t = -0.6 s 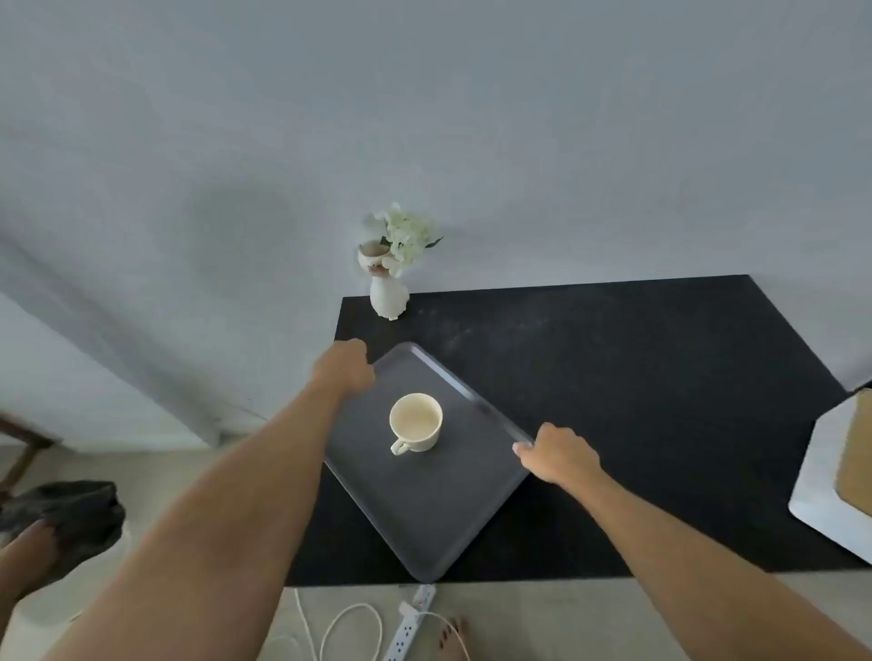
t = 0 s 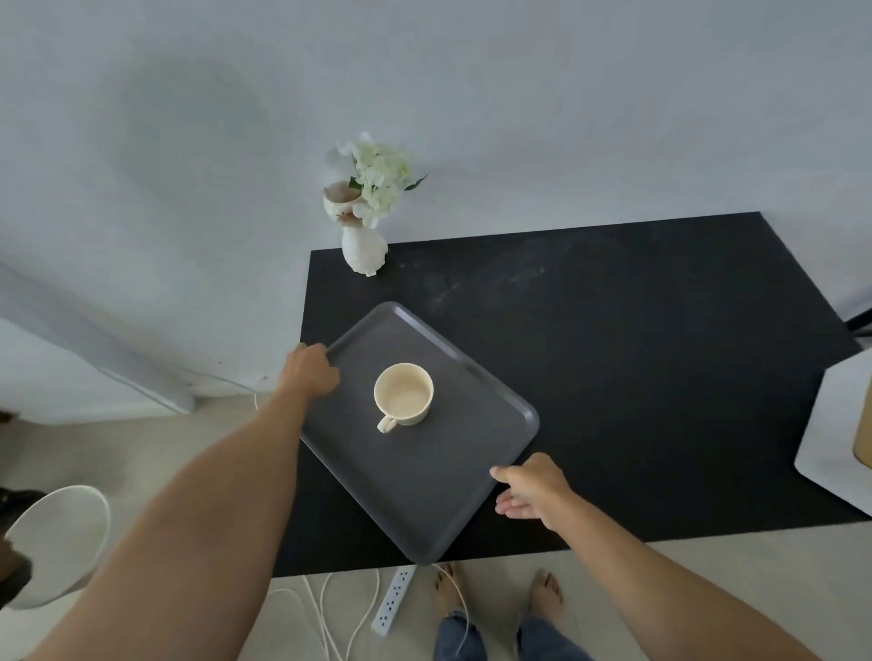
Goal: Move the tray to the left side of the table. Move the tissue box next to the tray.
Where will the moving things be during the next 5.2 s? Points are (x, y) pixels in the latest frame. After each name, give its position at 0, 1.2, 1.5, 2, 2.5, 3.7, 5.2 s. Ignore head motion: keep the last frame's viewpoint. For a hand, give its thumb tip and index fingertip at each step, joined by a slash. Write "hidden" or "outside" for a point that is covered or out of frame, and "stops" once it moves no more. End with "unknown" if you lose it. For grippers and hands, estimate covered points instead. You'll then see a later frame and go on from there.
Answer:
gray tray with cream cup: (416, 427) (454, 395) (485, 363) (496, 318) (492, 297) (490, 291) (484, 291)
left hand: (330, 368)/(321, 361) (357, 359)/(353, 362) (389, 348)/(383, 359) (405, 319)/(398, 329) (404, 303)/(398, 313) (407, 290)/(396, 304) (765, 401)/(701, 390)
right hand: (493, 473)/(508, 482) (556, 422)/(559, 416) (588, 364)/(586, 360) (588, 303)/(587, 304) (583, 282)/(581, 284) (571, 277)/(584, 278) outside

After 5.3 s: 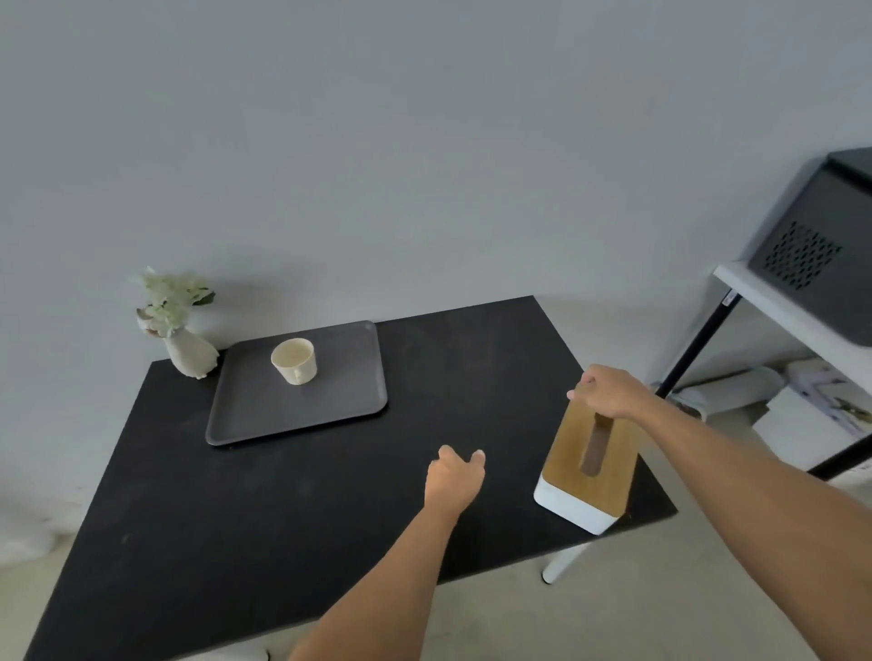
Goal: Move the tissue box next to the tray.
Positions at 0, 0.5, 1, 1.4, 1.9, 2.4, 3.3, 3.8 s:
white tissue box with wooden lid: (589, 459) (600, 449) (586, 450) (523, 436) (456, 377) (428, 332) (418, 303) (416, 300)
left hand: (476, 448)/(448, 450) (562, 468)/(516, 476) (556, 478)/(530, 476) (480, 460)/(467, 443) (412, 396)/(420, 383) (384, 349)/(398, 333) (375, 323)/(388, 310) (373, 319)/(387, 306)
right hand: (569, 389)/(582, 383) (595, 399)/(601, 384) (603, 401)/(599, 393) (551, 399)/(551, 388) (495, 359)/(498, 349) (470, 323)/(474, 318) (456, 298)/(454, 292) (454, 296)/(452, 292)

